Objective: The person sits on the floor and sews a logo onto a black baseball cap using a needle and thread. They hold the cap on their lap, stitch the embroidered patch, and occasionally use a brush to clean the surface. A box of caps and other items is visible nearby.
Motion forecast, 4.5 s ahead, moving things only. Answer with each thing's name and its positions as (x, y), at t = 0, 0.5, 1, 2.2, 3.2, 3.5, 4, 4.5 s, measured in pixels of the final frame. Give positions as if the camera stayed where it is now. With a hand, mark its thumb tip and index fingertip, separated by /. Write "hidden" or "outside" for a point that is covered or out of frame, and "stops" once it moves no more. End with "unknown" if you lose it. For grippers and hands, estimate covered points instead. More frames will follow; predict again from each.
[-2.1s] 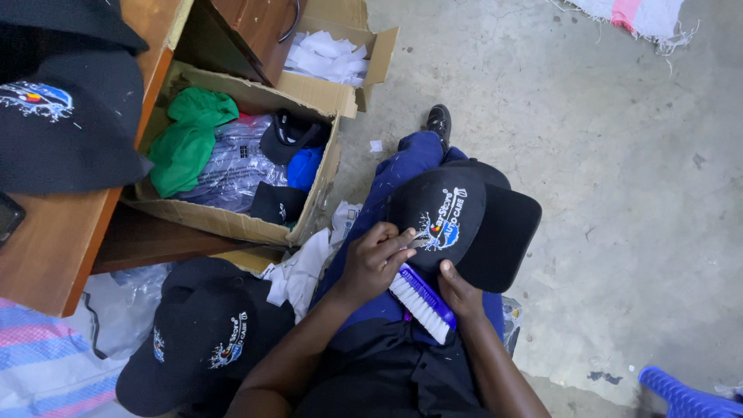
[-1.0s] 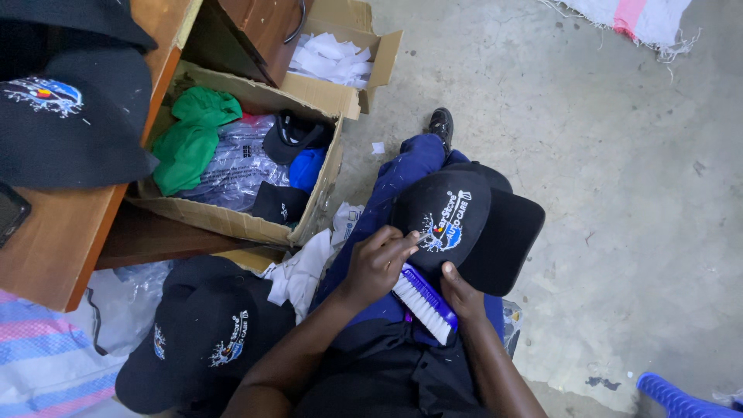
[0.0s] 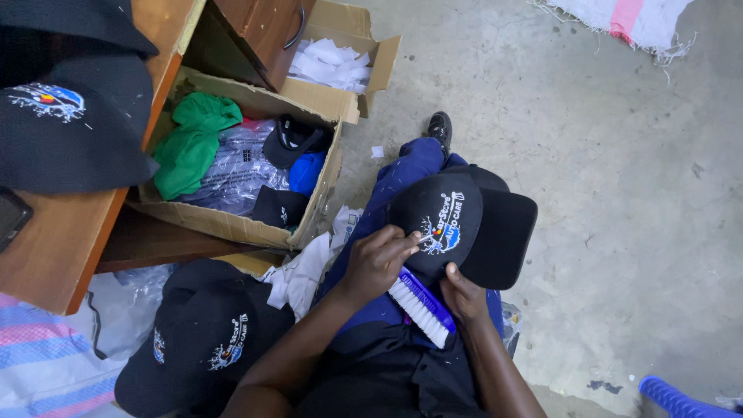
right hand: (453, 265)/(448, 241) (447, 266)/(445, 241) (440, 267)/(441, 239) (459, 261)/(454, 241) (459, 260)/(460, 233) (463, 262)/(462, 239) (463, 272)/(457, 257) (453, 265)/(449, 246)

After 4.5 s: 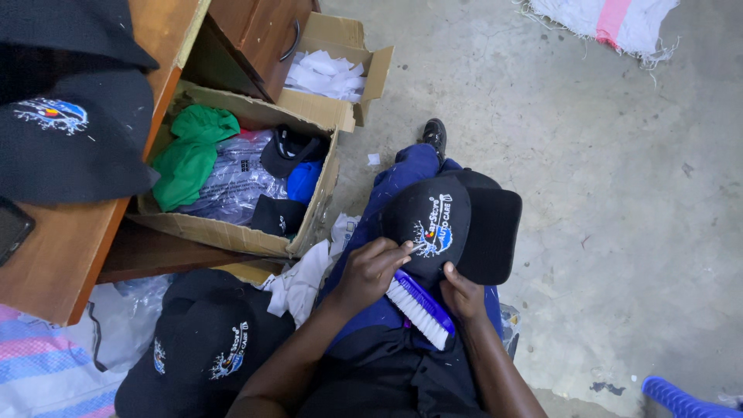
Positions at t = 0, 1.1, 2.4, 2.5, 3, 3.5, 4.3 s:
black baseball cap with embroidered logo: (449, 231) (442, 229) (427, 229) stops
pink thread snips: (410, 250) (359, 218) (402, 239) stops
left hand: (410, 263)/(415, 256) (382, 221)/(386, 215) (400, 258)/(411, 235) (397, 257)/(409, 236) (395, 255)/(405, 239) (399, 258)/(409, 237) (404, 254)/(410, 229)
right hand: (450, 267)/(446, 249) (432, 278)/(430, 267) (440, 319)/(437, 243) (440, 315)/(437, 243) (441, 309)/(434, 246) (441, 307)/(441, 252) (438, 299)/(440, 246)

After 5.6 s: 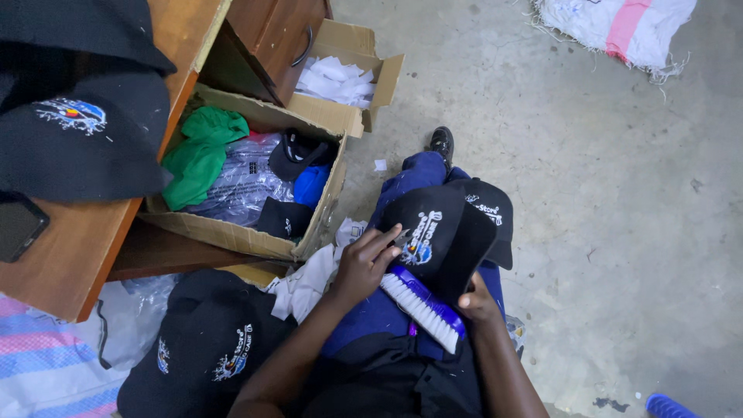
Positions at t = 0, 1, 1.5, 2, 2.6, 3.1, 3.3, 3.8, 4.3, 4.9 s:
black baseball cap with embroidered logo: (438, 239) (454, 220) (473, 211) (477, 204) (471, 214) (466, 218) (468, 222) (472, 222) stops
pink thread snips: (397, 238) (469, 270) (466, 268) (467, 265) (450, 277) (439, 282) stops
purple lighter: (412, 329) hidden hidden (417, 339) (406, 243) (413, 237) (416, 237) (414, 235) (419, 237) (420, 239)
left hand: (398, 254)/(401, 231) (457, 290)/(463, 271) (408, 355)/(415, 348) (415, 342)/(421, 340) (409, 242)/(425, 246) (412, 229)/(412, 254) (413, 227)/(413, 257) (411, 223)/(412, 256) (415, 225)/(422, 255) (422, 228)/(426, 256)
right hand: (454, 311)/(445, 254) (456, 277)/(461, 283) (481, 270)/(488, 280) (461, 269)/(482, 274) (450, 280)/(460, 280) (441, 288)/(448, 283) (439, 290)/(444, 285) (438, 289)/(443, 286) (437, 289)/(444, 283) (449, 287)/(452, 278)

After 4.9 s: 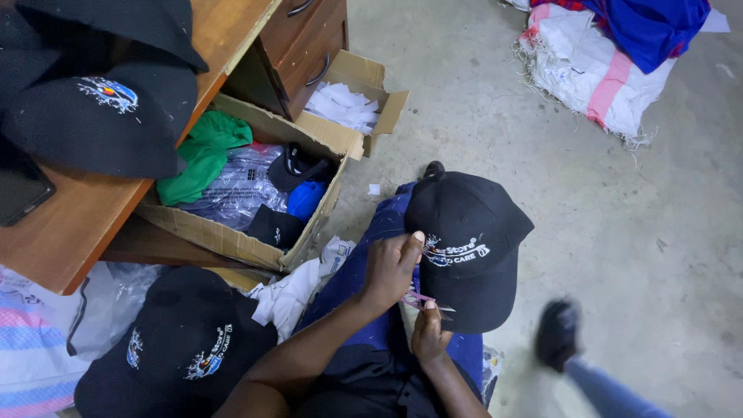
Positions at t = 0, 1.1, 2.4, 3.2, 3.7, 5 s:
black baseball cap with embroidered logo: (467, 248) (468, 246) (460, 247) (459, 248) (454, 248) (441, 241)
left hand: (420, 241)/(421, 268) (422, 255)/(418, 276) (421, 255)/(416, 276) (417, 254)/(412, 276) (410, 241)/(409, 264) (412, 258)/(399, 276)
right hand: (434, 307)/(438, 300) (437, 308)/(442, 298) (432, 307)/(435, 301) (428, 309)/(435, 304) (421, 313)/(426, 306) (421, 296)/(425, 283)

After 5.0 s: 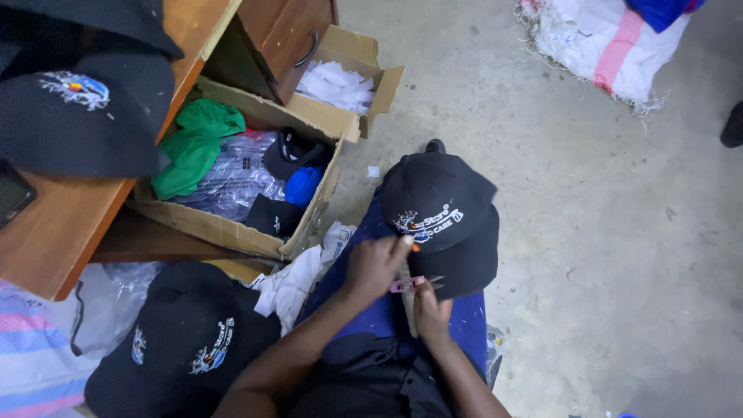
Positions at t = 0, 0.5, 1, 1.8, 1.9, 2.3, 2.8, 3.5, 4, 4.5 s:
black baseball cap with embroidered logo: (441, 224) (421, 223) (417, 224) (427, 219) (430, 216) (434, 215) (431, 219) (438, 237) (444, 239) (446, 240)
pink thread snips: (413, 284) (413, 288) (409, 289) (419, 285) (420, 283) (425, 280) (437, 272) (396, 256) (394, 239) (409, 248)
purple lighter: (406, 247) (381, 201) (398, 219) (331, 181) (333, 188) (396, 358) (399, 329) stops
left hand: (411, 245)/(399, 263) (400, 220)/(402, 196) (409, 230)/(414, 215) (356, 195)/(346, 179) (347, 200)/(340, 182) (404, 350)/(415, 349) (433, 287)/(441, 269) (397, 256)/(406, 242) (392, 248)/(399, 241) (405, 257)/(413, 240)
right hand: (422, 281)/(426, 267) (427, 287)/(428, 278) (408, 287)/(410, 289) (429, 283)/(431, 286) (426, 283)/(431, 284) (433, 279)/(437, 286) (435, 275)/(436, 269) (476, 295)/(448, 253) (482, 301)/(448, 256) (484, 314)/(447, 261)

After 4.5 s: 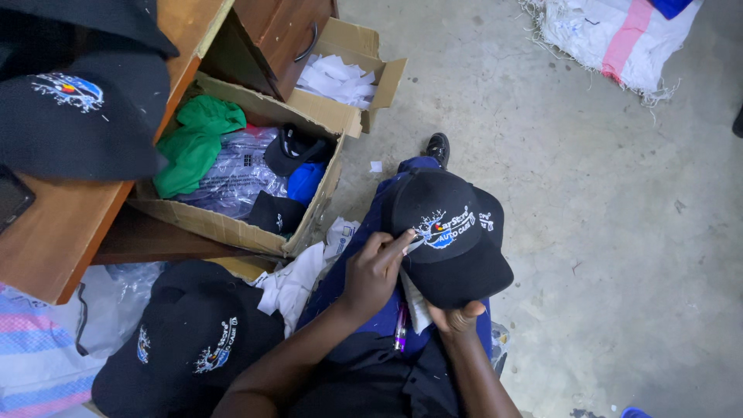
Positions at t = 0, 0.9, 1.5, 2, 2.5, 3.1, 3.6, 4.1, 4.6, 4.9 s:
pink thread snips: (410, 246) (401, 239) (397, 235) (395, 239) stops
left hand: (406, 256)/(414, 238) (404, 254)/(406, 233) (400, 250)/(403, 228) (396, 252)/(402, 237) stops

